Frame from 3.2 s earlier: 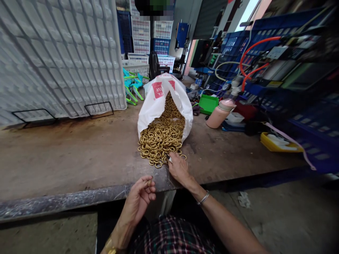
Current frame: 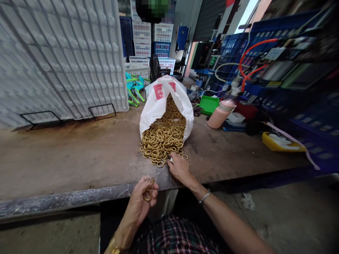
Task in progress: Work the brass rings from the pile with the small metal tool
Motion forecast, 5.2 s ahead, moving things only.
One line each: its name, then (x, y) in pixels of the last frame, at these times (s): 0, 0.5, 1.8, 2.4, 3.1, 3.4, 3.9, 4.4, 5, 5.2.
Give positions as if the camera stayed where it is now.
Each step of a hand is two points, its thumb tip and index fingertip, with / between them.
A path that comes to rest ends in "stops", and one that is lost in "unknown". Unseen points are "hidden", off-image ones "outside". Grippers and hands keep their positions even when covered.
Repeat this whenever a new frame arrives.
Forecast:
small metal tool: (171, 159) (169, 164) (160, 172) (162, 173) (155, 180) (159, 170) (161, 157) (168, 157) (163, 165) (163, 165)
brass ring: (147, 195) (147, 191) hidden hidden hidden hidden (143, 194) (143, 188) hidden hidden
brass ring: hidden (163, 168) (152, 176) (153, 177) (151, 177) (154, 178) (144, 190) (143, 185) hidden hidden
left hand: (152, 179)/(152, 180) (153, 176)/(151, 176) (153, 176)/(153, 182) (152, 177)/(152, 183) (151, 177)/(151, 184) (153, 180)/(154, 186) (149, 179)/(148, 174) (146, 170)/(144, 175) (151, 177)/(154, 168) (152, 178)/(157, 173)
right hand: (169, 160)/(170, 158) (164, 165)/(163, 168) (153, 172)/(153, 177) (156, 172)/(154, 177) (159, 182)/(154, 180) (162, 172)/(158, 170) (159, 158)/(158, 156) (163, 155)/(162, 157) (156, 171)/(155, 169) (156, 171)/(154, 170)

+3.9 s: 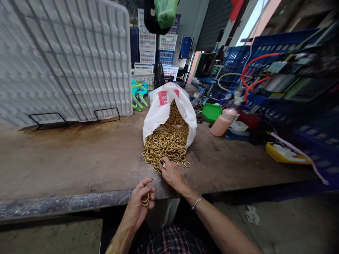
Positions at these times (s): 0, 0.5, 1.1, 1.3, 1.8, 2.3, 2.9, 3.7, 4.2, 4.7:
small metal tool: (163, 164) (170, 164) (166, 172) (165, 173) (164, 179) (163, 178) (157, 187) (165, 170) (166, 169) (170, 167)
brass ring: hidden hidden (156, 180) (157, 183) (156, 182) (155, 185) (154, 182) (148, 199) (148, 195) hidden
left hand: (151, 186)/(150, 181) (148, 176)/(146, 182) (153, 184)/(157, 175) (154, 185)/(159, 180) (158, 183)/(157, 192) (154, 185)/(156, 190) (153, 183)/(153, 189) (151, 184)/(152, 191) (150, 184)/(149, 187) (153, 181)/(153, 183)
right hand: (161, 165)/(160, 163) (165, 161)/(164, 164) (158, 178)/(157, 176) (158, 178)/(156, 176) (157, 179)/(157, 184) (156, 178)/(155, 184) (160, 190)/(155, 189) (164, 171)/(166, 168) (165, 170)/(166, 166) (168, 169)/(167, 169)

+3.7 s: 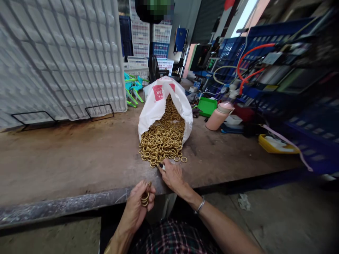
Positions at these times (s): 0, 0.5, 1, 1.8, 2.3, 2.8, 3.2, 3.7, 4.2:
small metal tool: (162, 167) (163, 165) (167, 163) (167, 169) (163, 172) (163, 171) (156, 183) (159, 175) (159, 178)
brass ring: hidden hidden (161, 167) (156, 176) (154, 179) (155, 179) (154, 178) (154, 182) (151, 181)
left hand: (148, 182)/(150, 188) (147, 182)/(146, 184) (151, 178)/(150, 180) (156, 179)/(157, 182) (155, 180)/(156, 184) (155, 180)/(157, 185) (154, 179)/(154, 184) (155, 184)/(155, 190) (153, 183)/(153, 191)
right hand: (161, 167)/(163, 164) (162, 166)/(163, 162) (165, 165)/(164, 165) (159, 172)/(159, 176) (156, 174)/(156, 178) (157, 172)/(155, 178) (160, 184)/(155, 182) (163, 173)/(160, 171) (151, 178)/(152, 185)

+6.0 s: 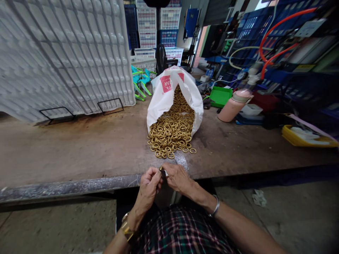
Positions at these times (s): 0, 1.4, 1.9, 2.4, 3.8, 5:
small metal tool: (165, 173) (174, 153) (177, 155) (174, 159) (169, 168) (172, 154)
brass ring: hidden (151, 188) hidden hidden hidden (158, 179)
brass ring: hidden (151, 185) hidden hidden hidden (158, 178)
brass ring: hidden (151, 183) hidden hidden hidden (158, 176)
brass ring: (161, 169) (153, 179) hidden hidden hidden (159, 175)
brass ring: hidden hidden (169, 160) (164, 164) (167, 163) (161, 172)
left hand: (160, 171)/(160, 178) (154, 173)/(155, 172) (162, 165)/(160, 160) (167, 165)/(169, 168) (165, 164)/(165, 170) (163, 164)/(163, 164)
right hand: (169, 175)/(163, 173) (175, 154)/(174, 153) (170, 159)/(171, 159) (166, 160)/(170, 166) (171, 170)/(167, 169) (175, 155)/(173, 152)

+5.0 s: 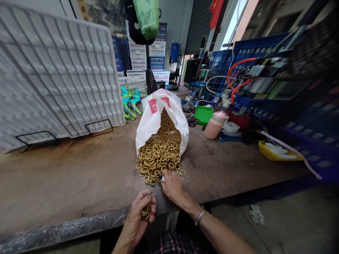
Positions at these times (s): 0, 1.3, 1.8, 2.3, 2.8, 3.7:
small metal tool: (162, 179) (158, 186) (158, 186) (157, 189) (158, 188) (150, 198)
brass ring: hidden (149, 190) (150, 192) (149, 192) (149, 194) (145, 200)
left hand: (150, 195)/(151, 194) (148, 190)/(150, 192) (149, 192)/(151, 197) (149, 193)/(151, 196) (148, 194)/(149, 198) (146, 198)/(147, 207)
right hand: (164, 180)/(162, 176) (150, 185)/(151, 190) (151, 185)/(153, 193) (150, 189)/(150, 192) (153, 187)/(149, 191) (156, 200)/(153, 195)

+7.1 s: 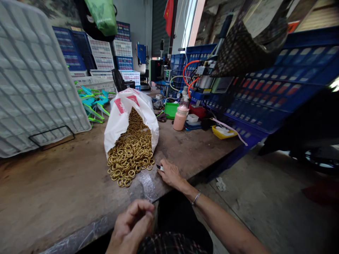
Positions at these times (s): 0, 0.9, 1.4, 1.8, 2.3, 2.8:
small metal tool: (160, 168) (140, 184) (140, 183) (135, 189) stops
brass ring: hidden (130, 195) (129, 197) (127, 200) stops
left hand: (146, 216)/(148, 215) (130, 196)/(132, 198) (127, 198)/(131, 200) (126, 199)/(130, 203) (125, 202)/(129, 206) (124, 202)/(128, 208)
right hand: (160, 171)/(160, 167) (130, 190)/(134, 194) (131, 189)/(134, 197) (127, 194)/(129, 200) (128, 192)/(132, 201) (127, 193)/(132, 202)

